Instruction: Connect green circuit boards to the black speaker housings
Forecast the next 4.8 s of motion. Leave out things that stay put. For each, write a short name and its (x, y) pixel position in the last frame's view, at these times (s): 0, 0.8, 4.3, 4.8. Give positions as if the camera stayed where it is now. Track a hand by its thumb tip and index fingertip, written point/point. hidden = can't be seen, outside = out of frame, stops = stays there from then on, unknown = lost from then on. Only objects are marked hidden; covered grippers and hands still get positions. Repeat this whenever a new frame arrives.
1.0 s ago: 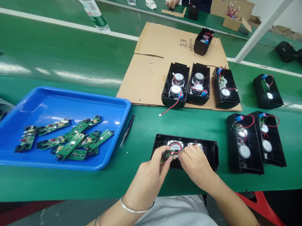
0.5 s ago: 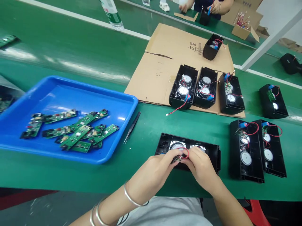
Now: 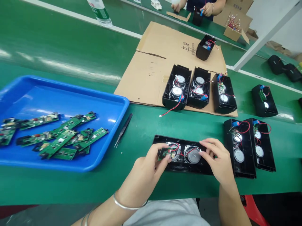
black speaker housing: (177, 87) (177, 87) hidden (192, 158)
left hand: (167, 156)/(169, 149) (174, 158)/(174, 152) (110, 116)/(115, 113) (61, 119)/(60, 117)
right hand: (202, 151)/(197, 147) (182, 158)/(179, 162) unknown

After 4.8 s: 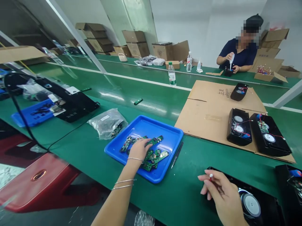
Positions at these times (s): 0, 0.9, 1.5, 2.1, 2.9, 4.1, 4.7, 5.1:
green circuit board: hidden (165, 157) (198, 180) (204, 188) (212, 196) (225, 192) (226, 196) (226, 198)
left hand: (151, 143)/(151, 141) (165, 159)/(165, 150) (196, 186)/(197, 178) (204, 197)/(205, 181) (217, 209)/(216, 198) (230, 200)/(230, 188) (229, 199)/(235, 191) (228, 200)/(239, 196)
right hand: (206, 180)/(200, 174) (206, 178)/(201, 183) (207, 182)/(202, 192) (214, 188)/(208, 192) (222, 197)/(216, 200) (241, 200)/(237, 205) (237, 200)/(232, 205) (235, 199)/(228, 195)

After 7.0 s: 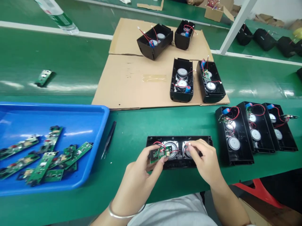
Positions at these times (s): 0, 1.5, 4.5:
black speaker housing: (182, 80) (182, 80) (167, 150)
green circuit board: (159, 154) (161, 160) (238, 61)
left hand: (164, 157)/(162, 149) (161, 163)/(169, 156) unknown
right hand: (188, 148)/(182, 151) (174, 155)/(174, 164) (130, 167)/(134, 152)

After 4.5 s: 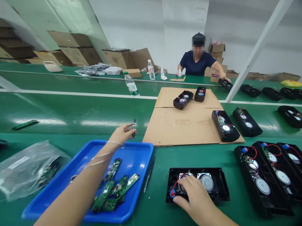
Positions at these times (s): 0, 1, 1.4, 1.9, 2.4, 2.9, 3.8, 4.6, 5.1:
green circuit board: hidden (151, 197) (152, 191) (153, 194) (153, 197) (187, 210) (187, 185) (185, 188) (181, 186)
right hand: (173, 199)/(174, 185) (170, 181)/(168, 186) (162, 191)/(161, 200) (163, 192)/(160, 203) (188, 193)/(179, 192) (203, 200)/(201, 204) (192, 188)/(191, 197) (188, 186)/(185, 187) (192, 177)/(188, 179)

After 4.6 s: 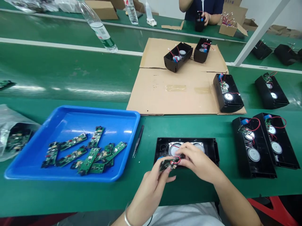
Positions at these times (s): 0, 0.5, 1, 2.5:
green circuit board: (169, 164) (164, 161) (175, 159) (170, 155)
left hand: (170, 165)/(174, 158) (169, 163)/(168, 159) (179, 164)/(178, 159) (174, 160)/(171, 148)
right hand: (177, 157)/(174, 157) (182, 148)/(178, 150) (185, 161)/(182, 166) (202, 170)/(195, 141)

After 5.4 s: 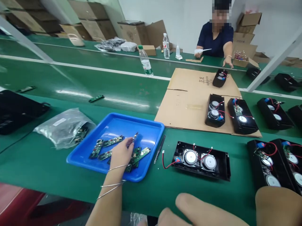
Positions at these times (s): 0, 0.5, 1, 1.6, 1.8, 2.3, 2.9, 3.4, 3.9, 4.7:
green circuit board: (133, 139) (132, 151) (114, 156) (130, 166) (133, 169) (142, 171) (157, 161) (174, 167) (195, 181) (195, 159)
left hand: (133, 143)/(135, 140) (136, 151)/(133, 145) (126, 157)/(127, 151) (149, 169)/(144, 162) (149, 168)/(152, 158) (154, 172)/(160, 157) (155, 171)/(161, 158) (168, 175)/(168, 160) (192, 187)/(189, 178) (192, 163)/(191, 155)

